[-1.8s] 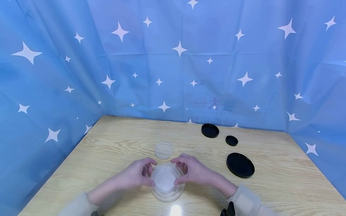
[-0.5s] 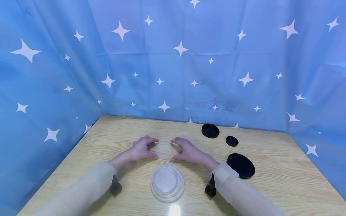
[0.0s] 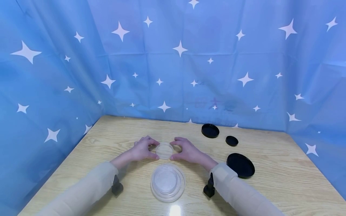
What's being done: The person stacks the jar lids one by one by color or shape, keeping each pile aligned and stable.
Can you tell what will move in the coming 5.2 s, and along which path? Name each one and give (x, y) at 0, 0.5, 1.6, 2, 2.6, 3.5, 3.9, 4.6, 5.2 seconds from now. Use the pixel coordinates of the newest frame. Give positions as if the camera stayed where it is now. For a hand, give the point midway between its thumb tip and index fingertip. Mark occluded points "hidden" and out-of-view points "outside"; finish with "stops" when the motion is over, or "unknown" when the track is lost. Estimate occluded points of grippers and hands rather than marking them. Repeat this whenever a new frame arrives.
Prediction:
small clear plastic lid: (164, 151) (165, 151) (165, 169) (165, 173) (165, 176) (165, 177) (166, 177) (165, 179) (167, 180)
left hand: (163, 151) (164, 152) (163, 170) (162, 175) (162, 177) (163, 178) (163, 178) (163, 178) (170, 164)
right hand: (174, 150) (175, 150) (176, 169) (175, 173) (175, 174) (176, 175) (176, 176) (176, 176) (188, 164)

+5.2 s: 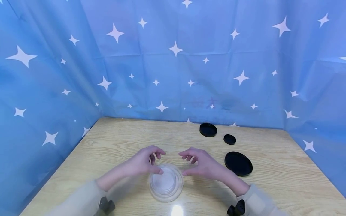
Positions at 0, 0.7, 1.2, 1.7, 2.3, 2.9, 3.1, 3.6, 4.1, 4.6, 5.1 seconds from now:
large black lid: (238, 164) (238, 164) (238, 164) (238, 164) (240, 164) (241, 161) (242, 160) (230, 161) (214, 175) (214, 185) (213, 186)
left hand: (167, 164) (206, 148) (222, 150) (232, 155) (235, 161) (238, 159) (238, 157) (227, 158) (209, 174) (209, 185) (207, 167)
right hand: (185, 164) (230, 151) (256, 154) (261, 162) (254, 166) (255, 165) (255, 163) (245, 163) (229, 178) (228, 189) (234, 171)

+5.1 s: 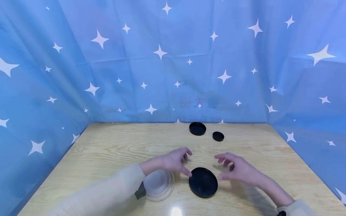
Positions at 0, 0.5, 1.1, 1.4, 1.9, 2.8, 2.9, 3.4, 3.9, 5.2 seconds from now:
medium black lid: (197, 128) (197, 128) (197, 128) (197, 128) (197, 128) (197, 129) (198, 129) (199, 125) (198, 126) (203, 177)
left hand: (196, 164) (194, 126) (194, 124) (194, 126) (197, 127) (197, 129) (197, 129) (199, 125) (197, 126) (199, 178)
right hand: (220, 166) (219, 126) (212, 127) (211, 129) (209, 129) (207, 129) (208, 129) (210, 127) (209, 128) (214, 179)

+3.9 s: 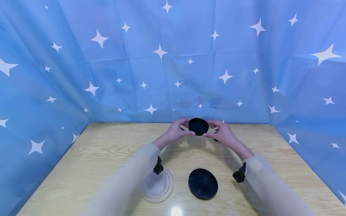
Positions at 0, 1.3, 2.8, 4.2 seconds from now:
medium black lid: (198, 127) (203, 179) stops
left hand: (198, 127) (198, 179) (214, 135) (219, 137)
right hand: (209, 128) (214, 181) (229, 138) (226, 137)

